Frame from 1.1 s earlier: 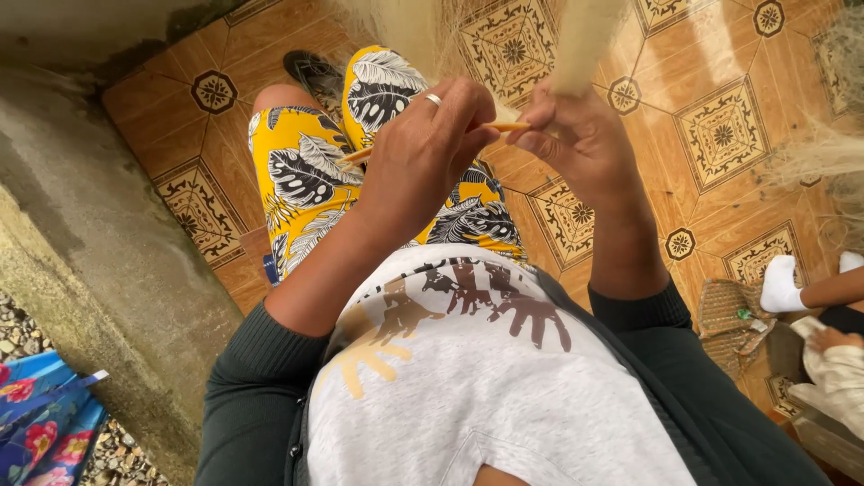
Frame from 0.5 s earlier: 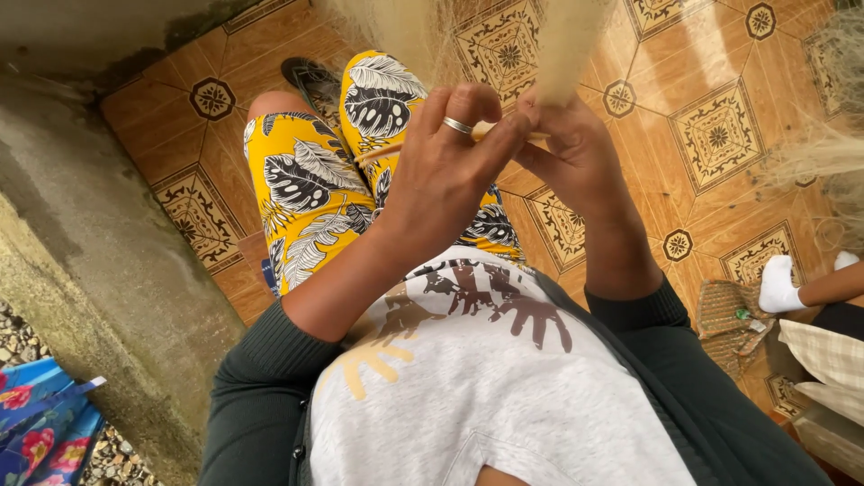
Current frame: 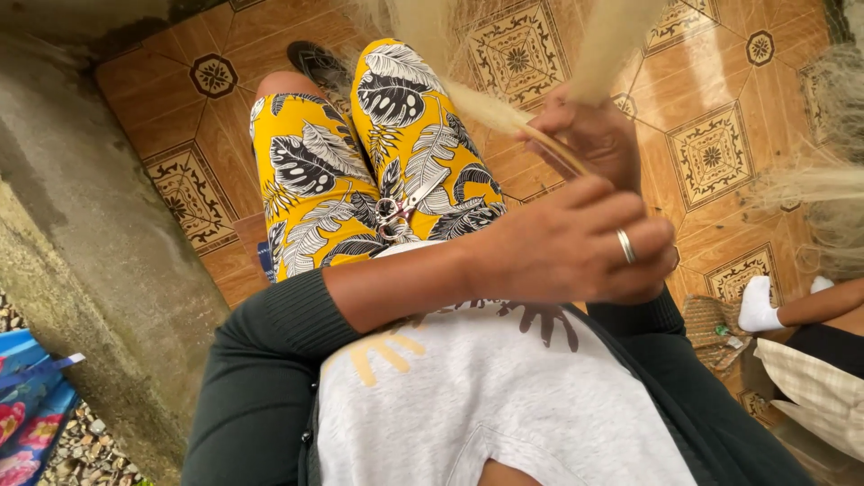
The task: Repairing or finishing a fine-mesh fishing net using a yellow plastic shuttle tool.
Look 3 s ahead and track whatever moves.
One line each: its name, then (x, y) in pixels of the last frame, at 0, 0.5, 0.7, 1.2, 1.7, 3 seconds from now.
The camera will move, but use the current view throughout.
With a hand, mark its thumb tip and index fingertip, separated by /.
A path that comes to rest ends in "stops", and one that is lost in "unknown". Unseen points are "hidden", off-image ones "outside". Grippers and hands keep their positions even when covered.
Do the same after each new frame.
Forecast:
yellow plastic shuttle tool: (574, 162) (562, 200) (492, 178) (506, 184) (526, 184) (493, 192)
pale fine-mesh fishing net: (583, 92) (597, 67) (601, 59) (597, 58) (597, 56) (597, 44)
left hand: (645, 245)/(669, 253) (571, 213)/(577, 186) (521, 182)/(505, 122) (514, 186)/(515, 134) (518, 182)/(548, 138) (493, 186)/(522, 147)
right hand: (528, 138)/(528, 134) (540, 101)/(542, 98) (544, 91)/(544, 90) (550, 75)/(550, 77) (552, 80)/(552, 79) (558, 79)/(551, 89)

